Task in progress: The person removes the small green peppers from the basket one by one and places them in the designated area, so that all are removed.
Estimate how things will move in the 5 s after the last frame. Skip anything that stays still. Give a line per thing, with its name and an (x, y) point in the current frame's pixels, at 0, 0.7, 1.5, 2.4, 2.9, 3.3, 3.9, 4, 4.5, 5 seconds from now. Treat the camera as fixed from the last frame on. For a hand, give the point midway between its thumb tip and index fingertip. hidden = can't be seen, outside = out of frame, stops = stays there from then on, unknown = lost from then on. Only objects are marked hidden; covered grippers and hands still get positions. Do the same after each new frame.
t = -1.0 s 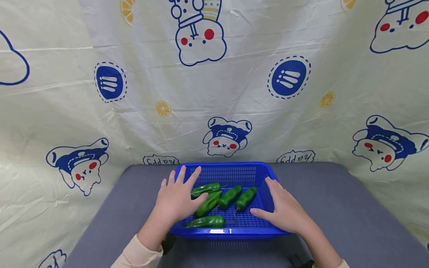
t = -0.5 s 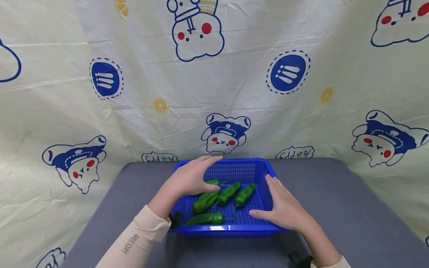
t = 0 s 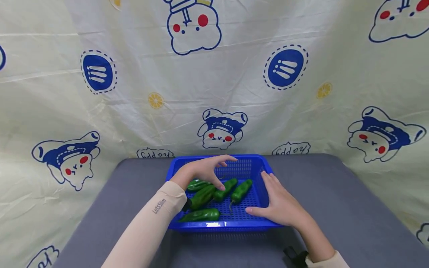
small green pepper: (226, 189) (226, 189) (233, 187) (202, 161) (158, 165) (142, 184) (140, 201) (141, 201) (142, 200) (137, 203)
left hand: (239, 174) (240, 188) (245, 189) (218, 161) (174, 162) (158, 179) (157, 197) (157, 197) (158, 193) (164, 175)

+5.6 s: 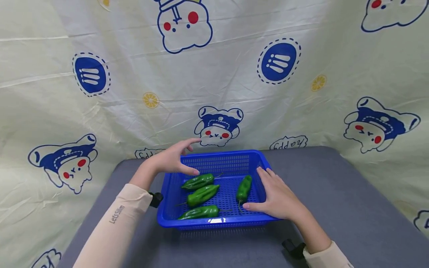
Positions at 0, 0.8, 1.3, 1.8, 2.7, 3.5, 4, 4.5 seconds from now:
small green pepper: (244, 189) (244, 189) (244, 189) (247, 188) (249, 189) (228, 176) (190, 167) (150, 172)
left hand: (209, 155) (252, 175) (257, 186) (258, 189) (261, 188) (242, 175) (204, 164) (165, 169)

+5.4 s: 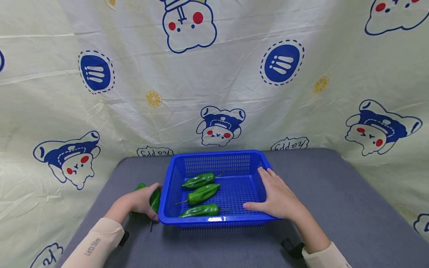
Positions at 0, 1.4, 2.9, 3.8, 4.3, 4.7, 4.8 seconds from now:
small green pepper: (203, 194) (203, 194) (207, 194) (208, 174) (196, 164) (163, 162) (155, 167)
left hand: (170, 202) (214, 179) (219, 195) (223, 170) (211, 160) (178, 155) (170, 159)

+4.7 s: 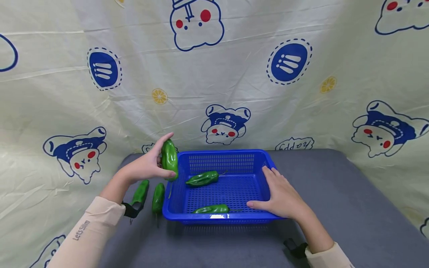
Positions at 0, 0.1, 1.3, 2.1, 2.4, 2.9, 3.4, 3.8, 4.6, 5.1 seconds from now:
small green pepper: (170, 159) (162, 164) (147, 208) (139, 215) stops
small green pepper: (203, 179) (203, 179) (203, 179) (203, 179) (203, 179) (203, 179) (203, 179) (213, 176) (215, 183) (215, 168)
left hand: (183, 153) (175, 156) (166, 203) (175, 172) (201, 165) (213, 168) (212, 175) (215, 180) (223, 186) (226, 170)

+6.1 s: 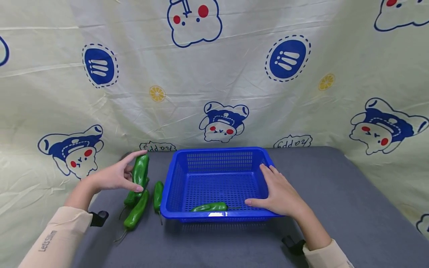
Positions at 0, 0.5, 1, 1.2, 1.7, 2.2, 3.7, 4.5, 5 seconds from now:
small green pepper: (140, 172) (138, 191) (146, 200) (152, 205) (156, 212) stops
small green pepper: (210, 208) (210, 208) (210, 208) (210, 208) (210, 208) (210, 208) (211, 209) (208, 206) (209, 189)
left hand: (154, 168) (154, 189) (160, 197) (164, 196) (178, 171) (210, 191) (222, 210) (217, 209) (221, 190)

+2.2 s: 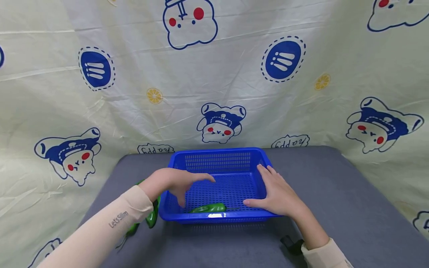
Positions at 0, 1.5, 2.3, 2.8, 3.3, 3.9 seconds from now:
small green pepper: (208, 208) (209, 210) (207, 207) (207, 190) (190, 171) (150, 173)
left hand: (208, 192) (220, 210) (215, 209) (219, 191) (202, 168) (161, 170)

